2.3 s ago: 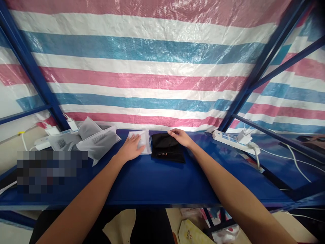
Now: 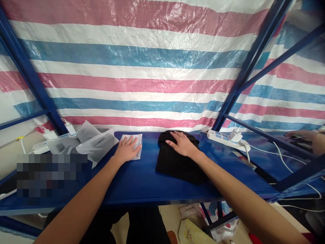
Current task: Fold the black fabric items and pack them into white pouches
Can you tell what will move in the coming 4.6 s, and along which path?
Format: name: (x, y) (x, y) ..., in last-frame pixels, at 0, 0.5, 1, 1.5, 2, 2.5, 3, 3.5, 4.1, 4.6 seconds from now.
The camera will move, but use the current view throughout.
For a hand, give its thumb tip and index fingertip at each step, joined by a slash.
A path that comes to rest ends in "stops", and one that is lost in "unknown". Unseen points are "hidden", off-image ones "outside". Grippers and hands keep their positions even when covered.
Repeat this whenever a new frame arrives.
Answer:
black fabric garment with orange logo: (179, 159) (193, 157) (197, 154) stops
translucent white pouch: (131, 146) (131, 146) (131, 146) (131, 146) (131, 146) (126, 142) (122, 144) stops
translucent white pouch: (97, 145) (97, 145) (97, 145) (97, 145) (95, 146) (112, 130) (133, 137) (146, 133) (141, 139) (146, 135)
left hand: (141, 146)/(137, 138) (136, 140)/(137, 139) (141, 143)/(141, 137) (142, 145)/(142, 138) (114, 132)/(115, 126) (112, 124)/(116, 119) (136, 135)/(142, 132) (134, 134)/(132, 125) (140, 140)/(142, 141) (137, 135)/(139, 135)
right hand: (167, 142)/(170, 134) (169, 143)/(170, 138) (147, 149)/(139, 147) (147, 147)/(141, 146) (141, 150)/(138, 147) (136, 150)/(135, 139) (140, 140)/(143, 126) (158, 133)/(159, 133) (143, 143)/(139, 141) (164, 131)/(161, 132)

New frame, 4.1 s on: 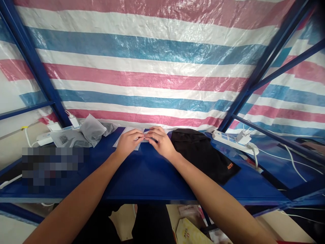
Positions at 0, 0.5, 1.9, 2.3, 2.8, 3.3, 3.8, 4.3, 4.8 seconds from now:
black fabric garment with orange logo: hidden hidden hidden hidden (159, 126) (150, 140) (161, 124) (161, 131) (157, 132)
translucent white pouch: (145, 136) (150, 132) (157, 131) (153, 130) (150, 127) (141, 140) (140, 130) (132, 135) (126, 136)
left hand: (144, 136)/(146, 137) (141, 131)/(143, 131) (142, 131)/(144, 127) (140, 129)/(138, 138) (134, 125)/(136, 130) (139, 126)/(137, 136) (135, 125)/(139, 129) (130, 131)/(124, 123) (143, 141)/(140, 133)
right hand: (147, 140)/(142, 137) (168, 129)/(166, 129) (153, 137)/(153, 131) (153, 134)/(153, 133) (153, 130)/(153, 127) (148, 140)/(146, 137) (160, 126)/(158, 125) (167, 124)/(161, 125) (163, 124)/(156, 127)

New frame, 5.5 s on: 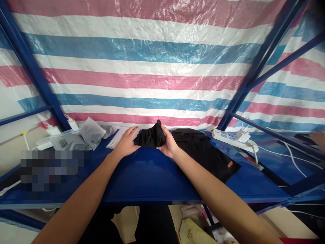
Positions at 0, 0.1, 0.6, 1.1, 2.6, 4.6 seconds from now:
black fabric garment with orange logo: (151, 136) (150, 135) (152, 138) (160, 140) (167, 152) (202, 152)
left hand: (141, 143)/(141, 128) (141, 142)/(146, 130) (145, 142)/(145, 141) (154, 158)/(152, 158) (147, 143)/(145, 130) (182, 139)/(176, 125)
right hand: (161, 124)/(153, 130) (161, 124)/(152, 130) (150, 141)/(151, 134) (173, 122)/(175, 121) (176, 133)/(176, 133) (217, 149)/(213, 136)

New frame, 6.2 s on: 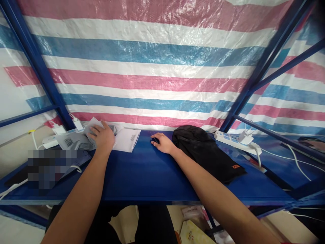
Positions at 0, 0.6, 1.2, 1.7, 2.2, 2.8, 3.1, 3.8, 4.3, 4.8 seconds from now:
translucent white pouch: (94, 131) (150, 136) (149, 138) (155, 136) (154, 136) (152, 136) (151, 139) (151, 137) (150, 131) (149, 136)
left hand: (113, 131)/(100, 121) (147, 134)/(149, 123) (148, 136)/(152, 134) (149, 138)/(155, 135) (147, 135)/(153, 131) (151, 144)/(150, 126) (150, 135)/(153, 132) (150, 143)/(149, 128) (147, 135)/(142, 121) (143, 127)/(144, 132)
right hand: (152, 142)/(150, 138) (151, 136)/(161, 121) (152, 137)/(151, 125) (149, 140)/(145, 137) (169, 128)/(167, 129) (157, 134)/(154, 131) (157, 133)/(155, 132) (157, 135)/(156, 136) (154, 138)/(153, 130) (150, 139)/(152, 131)

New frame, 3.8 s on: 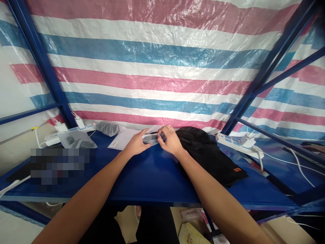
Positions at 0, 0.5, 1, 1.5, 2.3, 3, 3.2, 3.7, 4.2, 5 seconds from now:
black fabric garment with orange logo: hidden hidden (153, 138) (163, 127) (157, 138) (157, 136) (158, 135) (158, 139) (158, 140) (154, 142)
translucent white pouch: (152, 137) (152, 131) (151, 136) (149, 134) (137, 131) (141, 128) (142, 130) (130, 132) (127, 137) (125, 139)
left hand: (151, 144)/(150, 128) (149, 135)/(144, 121) (145, 127)/(145, 133) (136, 121)/(141, 125) (126, 119)/(128, 122) (141, 130)/(139, 128) (143, 136)/(142, 132) (127, 131)/(128, 124) (120, 134)/(120, 132) (151, 141)/(148, 130)
right hand: (158, 136)/(158, 137) (156, 138)/(154, 130) (152, 139)/(153, 131) (163, 127)/(165, 125) (158, 131)/(157, 130) (160, 130)/(159, 128) (161, 129)/(160, 127) (160, 132)/(157, 133) (159, 133)/(157, 135) (163, 128)/(161, 131)

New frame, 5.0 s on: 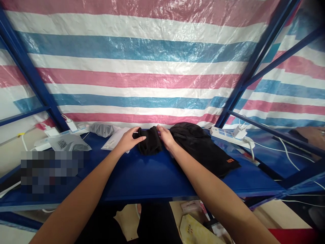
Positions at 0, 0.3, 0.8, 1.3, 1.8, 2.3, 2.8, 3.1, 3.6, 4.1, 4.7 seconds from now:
black fabric garment with orange logo: (150, 140) (145, 137) (153, 136) (147, 137) (148, 132) (187, 135) (198, 148) stops
translucent white pouch: (116, 139) (116, 139) (116, 139) (116, 139) (116, 139) (116, 139) (116, 139) (124, 138) (125, 138) (133, 139) (138, 126)
left hand: (145, 139)/(142, 128) (143, 131)/(139, 130) (141, 135)/(139, 128) (137, 125)/(135, 125) (144, 138)/(142, 128) (159, 106)/(161, 100) (159, 120)/(157, 119) (127, 134)/(127, 135) (131, 139)/(125, 134) (131, 137)/(126, 128) (137, 124)/(135, 117)
right hand: (157, 125)/(156, 128) (147, 139)/(148, 132) (166, 121)/(170, 121) (149, 136)/(150, 128) (154, 126)/(152, 130) (204, 92)/(201, 98) unknown

